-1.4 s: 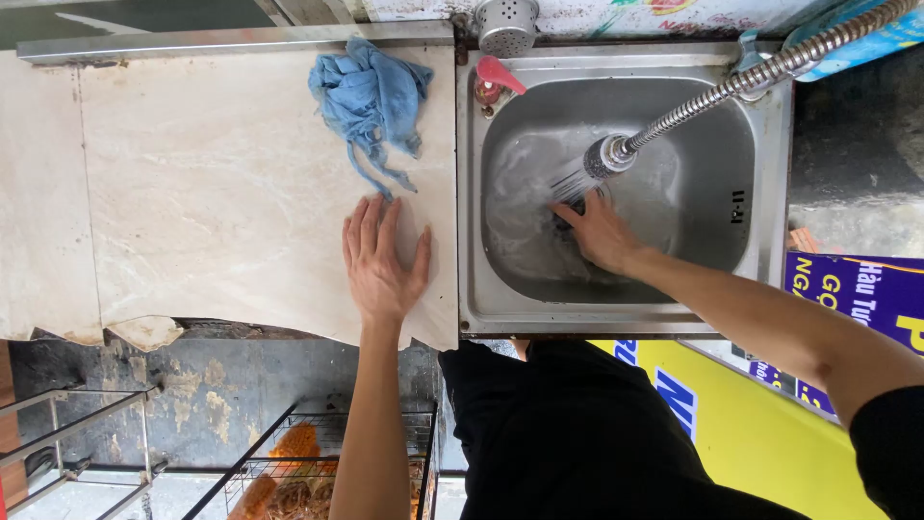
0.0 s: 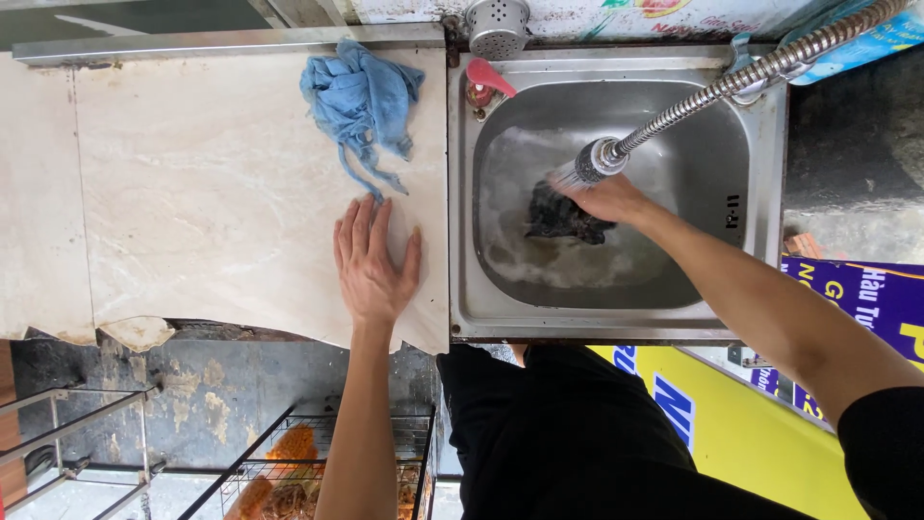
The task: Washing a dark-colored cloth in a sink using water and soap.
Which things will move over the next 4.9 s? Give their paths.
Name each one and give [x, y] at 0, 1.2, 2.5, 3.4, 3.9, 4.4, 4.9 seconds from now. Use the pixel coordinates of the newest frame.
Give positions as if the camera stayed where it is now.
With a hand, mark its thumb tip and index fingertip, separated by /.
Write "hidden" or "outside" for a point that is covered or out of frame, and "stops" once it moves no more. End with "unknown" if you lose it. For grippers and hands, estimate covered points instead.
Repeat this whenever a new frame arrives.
dark cloth with red stripes: [556, 214] [552, 244] [533, 205] [571, 243] [497, 180] [606, 256] [535, 254]
dark cloth with red and green patches: [586, 225] [594, 247] [549, 159] [581, 219] [529, 141] [602, 211] [527, 189]
left hand: [414, 233]/[386, 201] [416, 245]/[389, 210] [500, 223]/[495, 181] [485, 225]/[471, 182] stops
right hand: [553, 187]/[554, 184] [589, 209]/[587, 204] [545, 240]/[541, 204] [579, 196]/[590, 205] [510, 211]/[511, 182] [617, 195]/[618, 182] [544, 182]/[549, 173]

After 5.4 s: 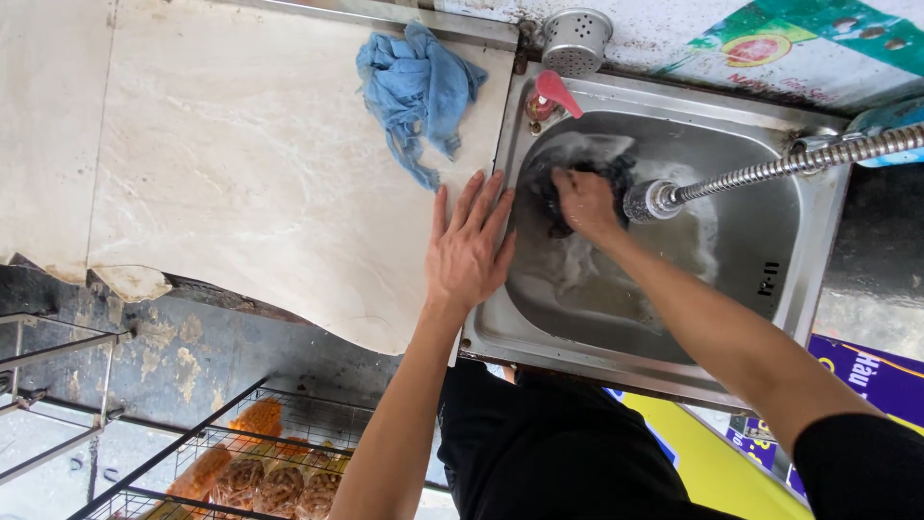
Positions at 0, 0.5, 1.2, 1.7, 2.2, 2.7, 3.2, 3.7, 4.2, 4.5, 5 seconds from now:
dark cloth with red stripes: [556, 199] [575, 235] [555, 233] [539, 198] [548, 239] [551, 176] [626, 269] [584, 285] [686, 226] [730, 249] [687, 255]
dark cloth with red and green patches: [603, 181] [581, 213] [558, 195] [581, 187] [594, 213] [640, 239] [711, 280] [700, 291] stops
flexible metal faucet with spray head: [651, 201] [651, 201] [651, 201] [651, 201] [651, 201] [651, 201] [651, 201] [651, 201] [675, 142] [694, 70] [661, 141]
left hand: [513, 235]/[510, 187] [511, 232]/[509, 188] [506, 232]/[505, 184] [506, 231]/[505, 182] [506, 238]/[505, 186] [507, 239]/[506, 192] [581, 240]/[587, 203] [580, 286]/[591, 266] [723, 146]/[706, 115] [743, 75]/[722, 20] [664, 242]/[670, 228]
right hand: [558, 172]/[563, 185] [584, 179]/[581, 182] [582, 179]/[579, 168] [538, 219]/[537, 188] [603, 195]/[612, 192] [567, 167]/[570, 161] [721, 263]/[728, 230] [602, 296]/[599, 250] [700, 225]/[705, 226] [781, 243]/[767, 239] [778, 267]/[778, 229]

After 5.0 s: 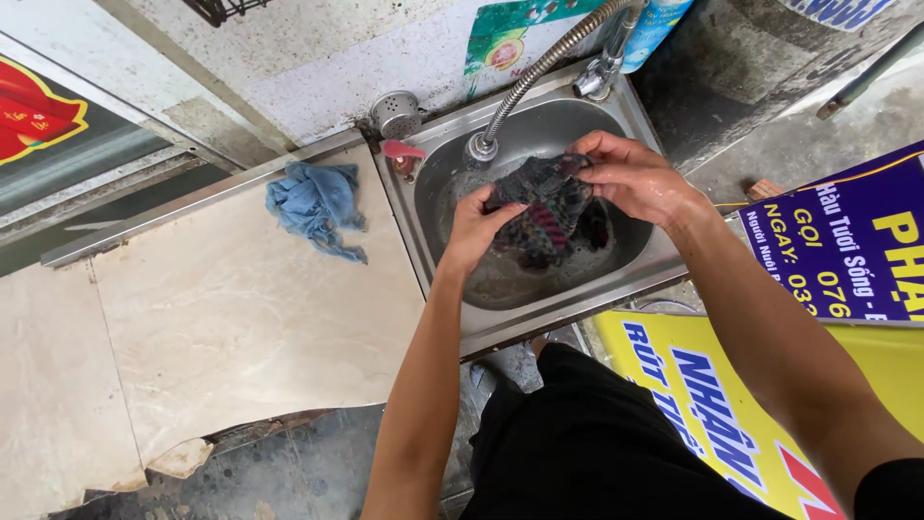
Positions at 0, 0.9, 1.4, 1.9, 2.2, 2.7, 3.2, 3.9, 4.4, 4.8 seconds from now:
dark cloth with red stripes: [537, 205] [502, 195] [505, 225] [509, 212] [516, 229] [516, 240] [524, 243] [494, 198] [492, 212] [502, 212]
left hand: [522, 207]/[523, 196] [495, 227]/[484, 210] [498, 230]/[491, 226] [477, 197]/[503, 182] [503, 215]/[515, 210] [494, 222]/[504, 219] [539, 219]/[528, 229] [498, 202]/[478, 190] [490, 188]/[503, 198] [491, 204]/[505, 197]
right hand: [584, 176]/[570, 155] [539, 211]/[532, 191] [523, 223]/[522, 217] [526, 192]/[523, 193] [482, 234]/[499, 236] [489, 230]/[495, 238] [511, 194]/[499, 215] [531, 206]/[495, 185] [486, 243]/[512, 241] [484, 200]/[493, 214]

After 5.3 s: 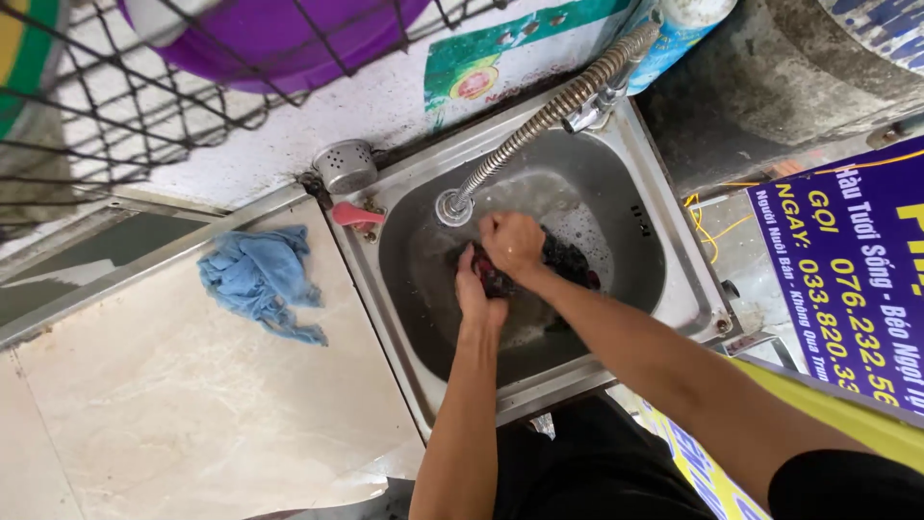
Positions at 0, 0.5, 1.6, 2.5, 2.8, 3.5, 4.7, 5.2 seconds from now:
dark cloth with red stripes: [488, 272] [459, 231] [490, 254] [465, 232] [467, 247] [493, 259] [481, 279] [488, 274]
dark cloth with red and green patches: [569, 269] [569, 269] [569, 269] [569, 269] [569, 269] [569, 269] [569, 269] [533, 306]
left hand: [462, 247]/[479, 238] [456, 256]/[472, 261] [478, 246]/[489, 241] [428, 262]/[437, 268] [443, 259]/[456, 267] [483, 238]/[506, 238] [477, 248]/[481, 249] [475, 238]/[478, 275]
right hand: [480, 219]/[486, 232] [509, 239]/[491, 214] [480, 240]/[488, 238] [503, 220]/[500, 185] [479, 245]/[474, 221] [481, 237]/[497, 248] [515, 215]/[513, 204] [544, 268]/[552, 232]

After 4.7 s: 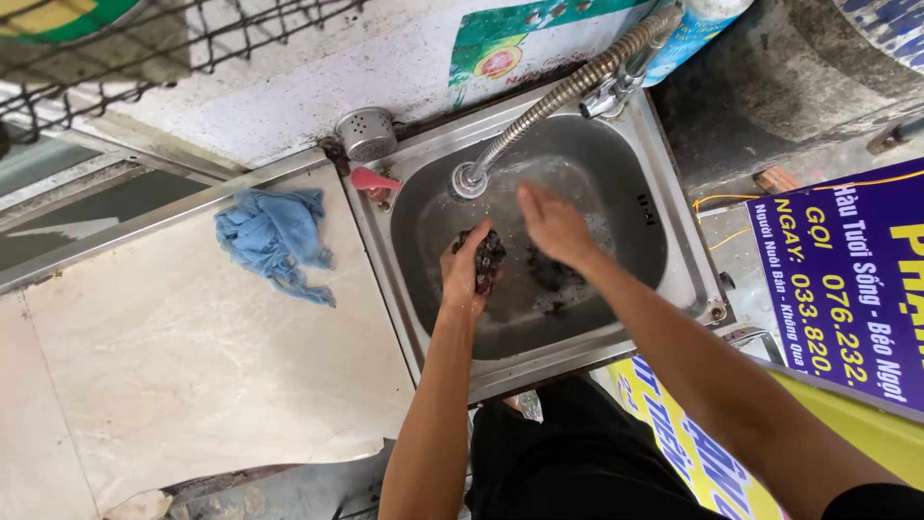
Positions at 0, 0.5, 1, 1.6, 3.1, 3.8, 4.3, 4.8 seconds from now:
dark cloth with red stripes: [484, 257] [491, 253] [341, 334] stops
dark cloth with red and green patches: [553, 270] [540, 268] [501, 392] hidden [544, 373] [545, 302] [525, 244] [513, 235]
left hand: [483, 224]/[486, 227] [481, 214]/[482, 251] [401, 298]/[368, 272] [505, 194]/[509, 188] [475, 274]/[473, 258] [523, 227]/[524, 219] [484, 208]/[502, 195] [488, 233]/[501, 232]
right hand: [521, 195]/[519, 185] [545, 253]/[555, 218] [547, 239]/[540, 227] [586, 224]/[587, 195] [578, 221]/[585, 228] [529, 219]/[509, 233] [533, 237]/[537, 227] [483, 243]/[489, 250]

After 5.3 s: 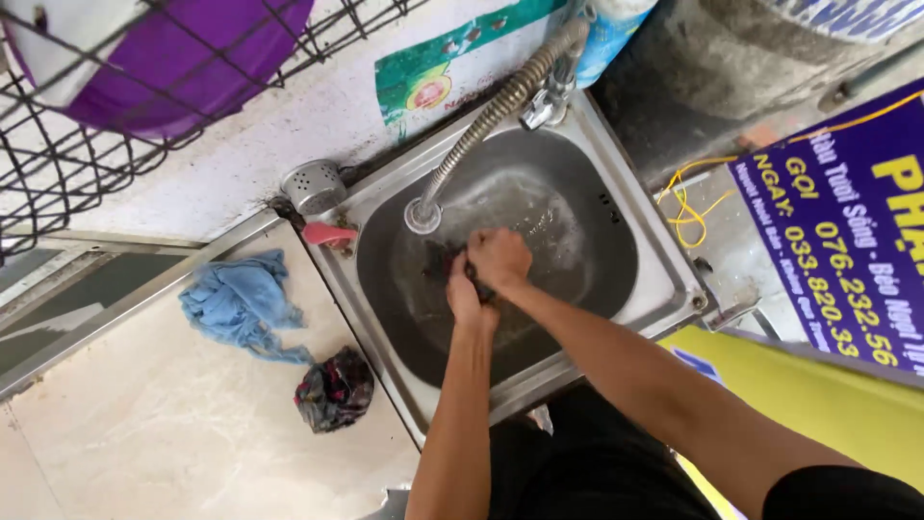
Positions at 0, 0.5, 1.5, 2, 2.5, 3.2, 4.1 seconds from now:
dark cloth with red and green patches: [459, 267] [484, 248] [452, 259] [449, 265] [486, 230] [505, 253] [484, 252]
left hand: [473, 256]/[481, 261] [482, 272]/[455, 249] [464, 242]/[475, 235] [452, 248]/[468, 249] [490, 255]/[509, 266] [480, 228]/[499, 230] [436, 242]/[455, 250]
right hand: [476, 238]/[485, 247] [507, 205]/[502, 185] [448, 303]/[467, 299] [454, 264]/[458, 265] [518, 242]/[502, 213] [463, 280]/[475, 272] [488, 187]/[495, 202]

